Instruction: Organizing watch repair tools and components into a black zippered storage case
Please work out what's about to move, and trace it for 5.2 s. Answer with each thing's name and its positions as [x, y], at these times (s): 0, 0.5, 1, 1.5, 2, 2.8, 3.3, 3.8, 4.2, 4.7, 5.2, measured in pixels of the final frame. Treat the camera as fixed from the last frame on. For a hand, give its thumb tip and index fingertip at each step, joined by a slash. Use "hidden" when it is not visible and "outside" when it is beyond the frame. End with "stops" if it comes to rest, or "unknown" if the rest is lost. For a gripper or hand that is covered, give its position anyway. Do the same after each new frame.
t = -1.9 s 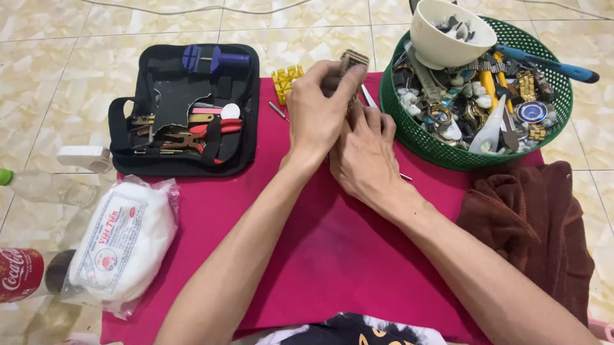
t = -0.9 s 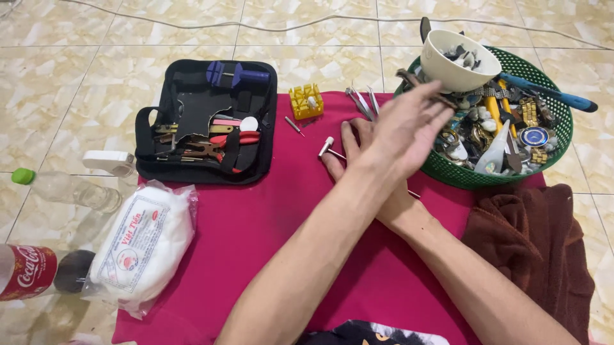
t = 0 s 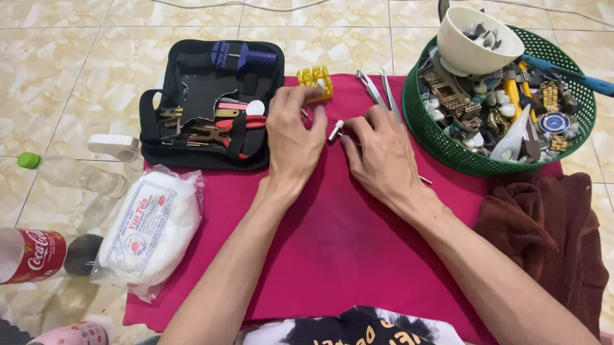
yellow watch band holder: [315, 82] [315, 82] [324, 80] [323, 83] [322, 88] [322, 88] [322, 88] [325, 92] [334, 102] stops
black zippered tool case: [217, 104] [217, 104] [217, 104] [217, 104] [217, 104] [217, 104] [217, 104] [217, 104] [217, 104] [221, 106] [256, 105]
small whitish wad: [321, 83] [321, 83] [324, 82] [334, 94] [372, 87] [440, 75] hidden hidden hidden hidden hidden
straight steel tweezers: [390, 96] [390, 96] [390, 96] [390, 96] [390, 96] [390, 96] [386, 81] hidden hidden hidden [393, 118]
small long-handled hammer: [339, 132] [339, 132] [339, 132] [339, 132] [339, 132] [339, 132] [339, 132] [339, 132] [339, 132] [348, 147] [347, 153]
left hand: [319, 107]/[320, 93] [322, 135]/[314, 122] [328, 90]/[320, 78] [338, 100]/[335, 92] [344, 116]/[350, 107] [325, 119]/[335, 107] [345, 134]/[355, 134] [336, 115]/[323, 83] [296, 122]/[296, 102] [277, 119]/[283, 102] [307, 116]/[321, 104]
right hand: [344, 137]/[348, 128] [347, 136]/[349, 133] [345, 140]/[349, 131] [355, 134]/[358, 130] [345, 129]/[342, 113] [375, 128]/[434, 76] [366, 119]/[371, 104] [371, 127]/[365, 120] [331, 135]/[351, 107] [339, 153]/[350, 139] [326, 144]/[332, 132]

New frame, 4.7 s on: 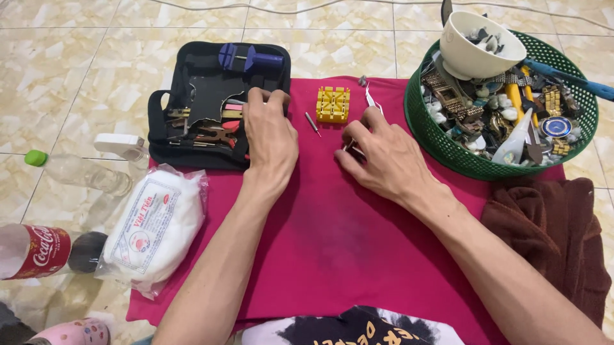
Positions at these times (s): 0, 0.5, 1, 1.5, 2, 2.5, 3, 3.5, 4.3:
yellow watch band holder: [333, 104] [333, 104] [333, 104] [336, 115] [361, 98] [331, 107] [347, 101] [348, 102] [352, 107]
black zippered tool case: [224, 106] [258, 105] [264, 109] [262, 107] [279, 115] [293, 117] stops
torn black sheet: [212, 97] [212, 97] [212, 97] [212, 97] [212, 97] [262, 98] [297, 97] [305, 79] [355, 74]
small long-handled hammer: [347, 148] [346, 153] [345, 158] [393, 193] stops
left hand: [279, 120]/[285, 103] [309, 117]/[322, 105] [321, 120]/[327, 105] [318, 125]/[330, 114] [345, 135]/[346, 127] [304, 116]/[311, 110] [293, 112]/[292, 105] [295, 87]/[274, 68] [340, 72]/[322, 58]
right hand: [340, 154]/[351, 140] [327, 145]/[333, 133] [344, 130]/[350, 127] [336, 131]/[329, 90] [370, 113]/[365, 86] [345, 118]/[340, 100] [360, 111]/[356, 94] [354, 118]/[352, 99] [353, 117]/[359, 100]

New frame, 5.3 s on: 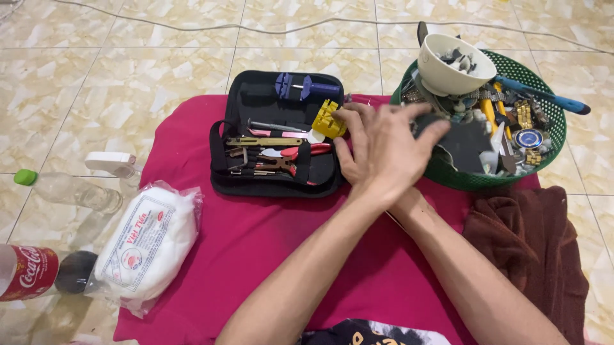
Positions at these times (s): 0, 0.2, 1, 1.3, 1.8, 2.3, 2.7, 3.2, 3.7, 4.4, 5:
yellow watch band holder: [329, 120] [329, 119] [290, 121] [263, 118] [249, 104] [252, 106] [249, 107] [255, 110] [255, 111] [255, 105] [258, 105]
left hand: [445, 127]/[429, 110] [473, 131]/[444, 98] [271, 114]/[281, 104] [251, 114]/[250, 105] [250, 106]/[232, 99] [264, 111]/[241, 99] [251, 119]/[239, 98] [271, 122]/[246, 99] [263, 118]/[246, 98] [263, 117]/[240, 92] [268, 116]/[250, 96]
right hand: [336, 143]/[339, 119] [336, 138]/[334, 113] [299, 137]/[290, 113] [275, 130]/[259, 108] [255, 107]/[249, 93] [270, 109]/[257, 86] [253, 87]/[252, 79] [269, 79]/[257, 74] [267, 81]/[255, 79] [275, 74]/[267, 65] [267, 71]/[256, 69]

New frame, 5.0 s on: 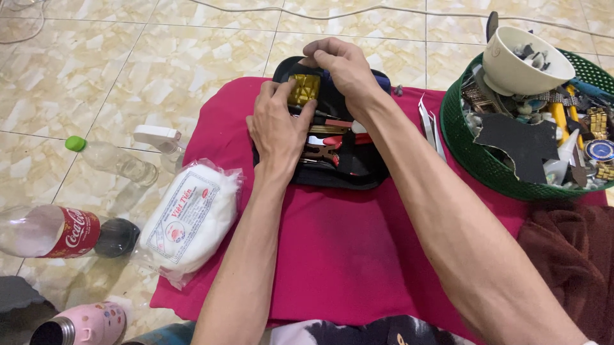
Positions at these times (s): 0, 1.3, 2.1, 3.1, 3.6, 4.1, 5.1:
yellow watch band holder: [304, 90] [306, 91] [304, 81] stops
slim gray metal tool: hidden hidden hidden hidden hidden [314, 114] [332, 131]
left hand: [313, 102]/[296, 80] [306, 101]/[299, 84] [299, 88]/[286, 56] [303, 90]/[291, 63] [301, 90]/[290, 68] [290, 116]/[297, 103] [310, 112]/[319, 124]
right hand: [316, 55]/[305, 52] [311, 50]/[301, 57] [320, 83]/[318, 64] [318, 101]/[317, 78] [314, 100]/[317, 78] [342, 128]/[343, 123] [358, 140]/[351, 128]

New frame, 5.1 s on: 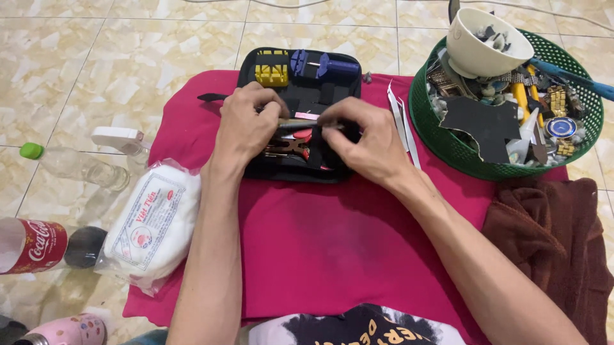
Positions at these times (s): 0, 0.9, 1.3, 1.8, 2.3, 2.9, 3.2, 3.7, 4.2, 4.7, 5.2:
curved-tip steel tweezers: [396, 115] [369, 97] [377, 113] [368, 116] [314, 101] [319, 108] [321, 106] [317, 108] [317, 108] [320, 105] [326, 104]
left hand: [277, 104]/[288, 116] [263, 92]/[264, 88] [242, 94]/[227, 78] [246, 100]/[238, 80] [258, 100]/[254, 96] stops
right hand: [327, 131]/[319, 119] [384, 123]/[372, 111] [399, 139]/[396, 123] [392, 141]/[392, 117] [334, 100]/[322, 101] [332, 111]/[322, 108] [334, 109]/[325, 104] [328, 109]/[321, 108] [326, 109]/[321, 108] [334, 117]/[326, 112] [342, 114]/[335, 108]

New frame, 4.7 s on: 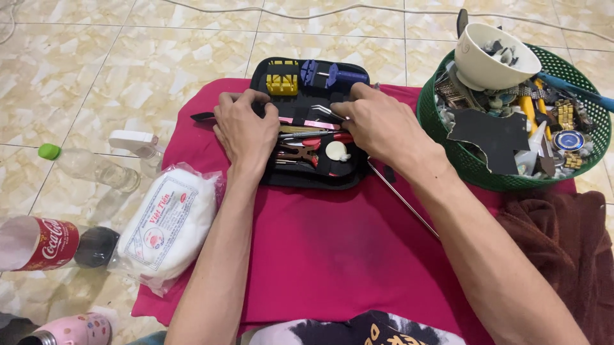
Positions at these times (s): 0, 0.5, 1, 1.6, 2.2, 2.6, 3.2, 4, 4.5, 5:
curved-tip steel tweezers: [331, 113] [336, 112] [333, 107] [329, 109] [332, 112] [328, 117] [315, 114] stops
right hand: [344, 125]/[336, 121] [352, 123]/[345, 116] [354, 115]/[349, 118] [348, 114]/[344, 116] [346, 121]/[344, 110] [343, 122]/[343, 118] [326, 117]/[324, 116] [331, 111]/[330, 107] stops

